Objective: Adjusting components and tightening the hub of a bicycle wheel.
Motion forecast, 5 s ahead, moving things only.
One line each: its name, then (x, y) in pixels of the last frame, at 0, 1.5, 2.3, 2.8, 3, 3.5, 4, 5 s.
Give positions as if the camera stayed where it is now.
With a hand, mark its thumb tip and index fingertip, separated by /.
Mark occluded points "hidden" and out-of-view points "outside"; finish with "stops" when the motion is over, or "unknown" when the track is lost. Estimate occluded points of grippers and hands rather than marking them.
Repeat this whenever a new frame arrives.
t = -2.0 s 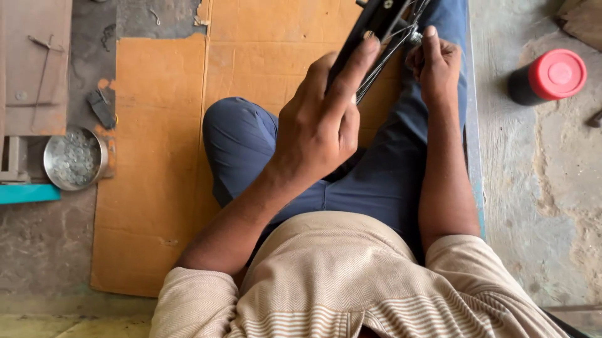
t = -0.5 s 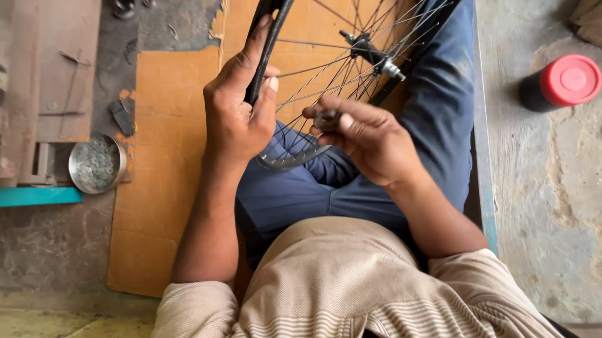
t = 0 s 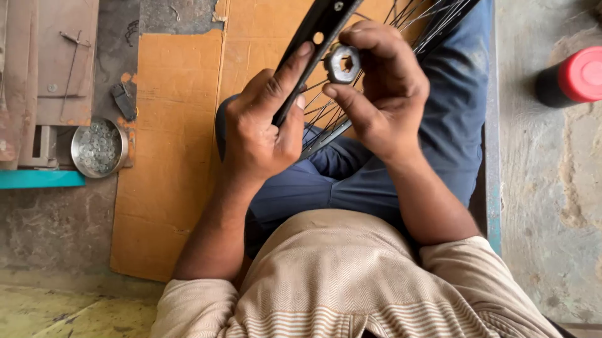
black spoked bicycle wheel: (362, 52) (392, 44) (354, 61) (353, 51) (371, 41) (367, 42) (357, 54) (361, 57)
round metal spoke wrench: (343, 64) (351, 105) (326, 100) (318, 95) (327, 105) (317, 88) (302, 88) (304, 89)
left hand: (293, 93)/(298, 52) (323, 136)/(318, 102) (304, 126)/(296, 92) (288, 120)/(282, 88) (299, 131)/(293, 97) (287, 125)/(280, 90) (272, 127)/(263, 91) (277, 130)/(268, 93)
right hand: (324, 90)/(350, 42) (352, 113)/(349, 90) (320, 106)/(329, 77) (302, 112)/(301, 53) (315, 114)/(309, 60) (320, 78)/(319, 55) (307, 95)/(301, 70) (315, 86)/(318, 65)

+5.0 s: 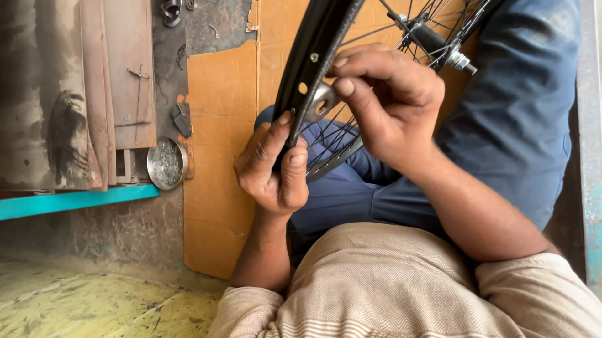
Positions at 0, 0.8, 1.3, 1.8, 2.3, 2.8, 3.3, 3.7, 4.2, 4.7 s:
black spoked bicycle wheel: (386, 56) (374, 63) (341, 91) (340, 89) (342, 90) (337, 78) (328, 83) (320, 91) (328, 87) (324, 86)
round metal spoke wrench: (321, 101) hidden hidden hidden hidden hidden (345, 134) (319, 49) (308, 48) (287, 47)
left hand: (298, 145)/(284, 110) (269, 137)/(297, 119) (260, 124)/(278, 123) (263, 47)/(281, 59) (264, 44)/(288, 77) (275, 78)/(265, 45) (284, 100)/(254, 71) (276, 104)/(254, 65) (274, 111)/(248, 80) (268, 111)/(239, 77)
right hand: (333, 97)/(335, 73) (313, 113)/(307, 80) (373, 86)/(372, 61) (433, 87)/(431, 74) (425, 99)/(427, 92) (433, 116)/(436, 110) (358, 132)/(336, 130) (321, 60)/(323, 41) (306, 66)/(318, 44) (288, 66)/(286, 44)

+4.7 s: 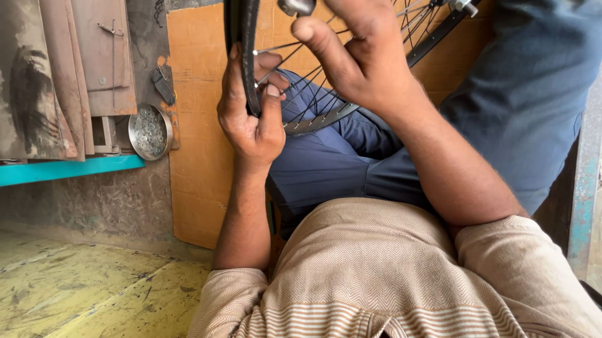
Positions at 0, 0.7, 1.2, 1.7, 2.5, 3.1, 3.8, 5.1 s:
black spoked bicycle wheel: (334, 58) (353, 45) (358, 46) (350, 49) (361, 47) (348, 51) (348, 50) (361, 52)
round metal spoke wrench: (296, 6) (271, 12) (278, 14) (285, 8) (285, 64) (262, 23) (259, 32) (277, 43)
left hand: (269, 86)/(238, 42) (267, 91)/(236, 54) (271, 94)/(241, 55) (271, 90)/(240, 56) (286, 100)/(254, 68) (261, 74)/(224, 17) (260, 75)/(226, 39) (277, 80)/(252, 37)
right hand: (297, 29)/(295, 3) (268, 33)/outside (273, 40)/outside (300, 14)/outside (297, 64)/(292, 49) (277, 22)/(266, 1) (267, 60)/(262, 12) (287, 49)/(277, 28)

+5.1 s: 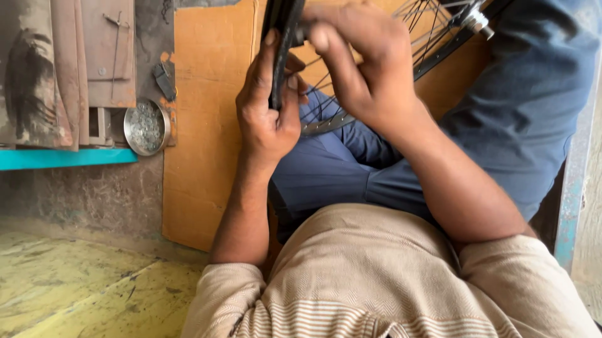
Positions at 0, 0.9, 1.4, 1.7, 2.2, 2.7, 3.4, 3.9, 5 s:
black spoked bicycle wheel: (376, 52) (370, 48) (366, 50) (360, 56) (360, 54) (376, 51) (372, 49) (369, 47) (378, 48)
round metal spoke wrench: (299, 35) (298, 43) (296, 50) (353, 30) (289, 30) (298, 58) (294, 50) (312, 40) (333, 9)
left hand: (289, 75)/(272, 28) (284, 80)/(263, 39) (288, 85)/(263, 47) (301, 96)/(274, 61) (295, 72)/(262, 19) (295, 82)/(266, 36) (300, 84)/(267, 37) (294, 86)/(263, 44) (330, 90)/(292, 40)
right hand: (308, 41)/(301, 20) (293, 75)/(304, 54) (290, 91)/(303, 47) (343, 53)/(360, 26) (297, 45)/(293, 16) (295, 53)/(297, 34) (297, 82)/(301, 51) (308, 63)/(320, 43) (329, 39)/(347, 7)

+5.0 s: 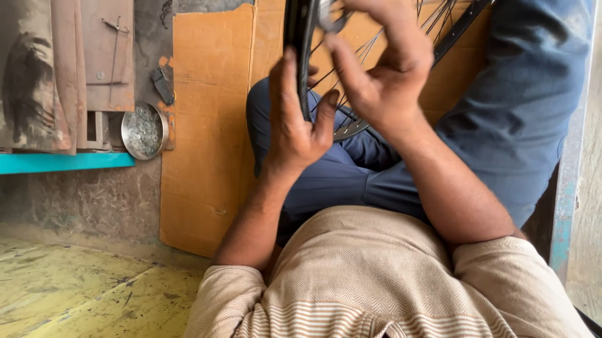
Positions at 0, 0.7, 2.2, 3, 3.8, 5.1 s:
black spoked bicycle wheel: (376, 52) (356, 54) (357, 51) (368, 52) (370, 48) (372, 57)
round metal spoke wrench: (332, 13) (300, 7) (337, 15) (300, 25) (355, 0) (315, 35)
left hand: (329, 93)/(292, 43) (288, 59)/(257, 2) (300, 73)/(269, 35) (281, 63)/(263, 10) (311, 80)/(279, 29) (300, 76)/(280, 30)
right hand: (327, 42)/(345, 11) (307, 15)/outside (339, 33)/(355, 10) (309, 28)/(309, 11) (338, 20)/outside (311, 62)/(325, 26)

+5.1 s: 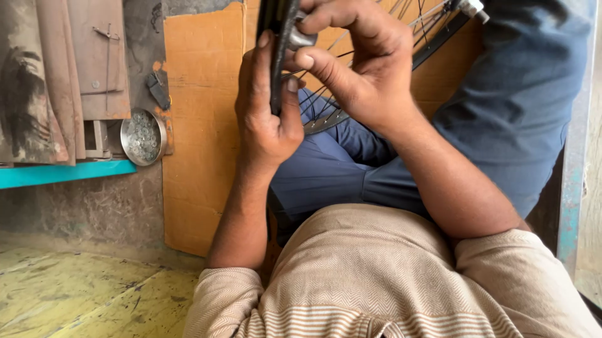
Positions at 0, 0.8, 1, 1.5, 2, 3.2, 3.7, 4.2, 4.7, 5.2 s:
round metal spoke wrench: (300, 34) (284, 53) (287, 49) (290, 59) (303, 59) (313, 50) (295, 51) (304, 54) (290, 47) (282, 56)
left hand: (291, 75)/(265, 31) (281, 79)/(262, 35) (274, 76)/(251, 34) (277, 82)/(251, 32) (291, 84)/(261, 33) (286, 74)/(226, 16) (259, 91)/(238, 52) (263, 93)/(243, 55) (260, 95)/(256, 56) (256, 102)/(248, 60)
right hand: (298, 61)/(310, 23) (292, 53)/(288, 37) (290, 62)/(290, 7) (297, 52)/(298, 42) (308, 55)/(311, 11) (302, 74)/(303, 34) (295, 73)/(300, 31) (300, 78)/(305, 28) (300, 54)/(289, 26) (303, 47)/(288, 39)

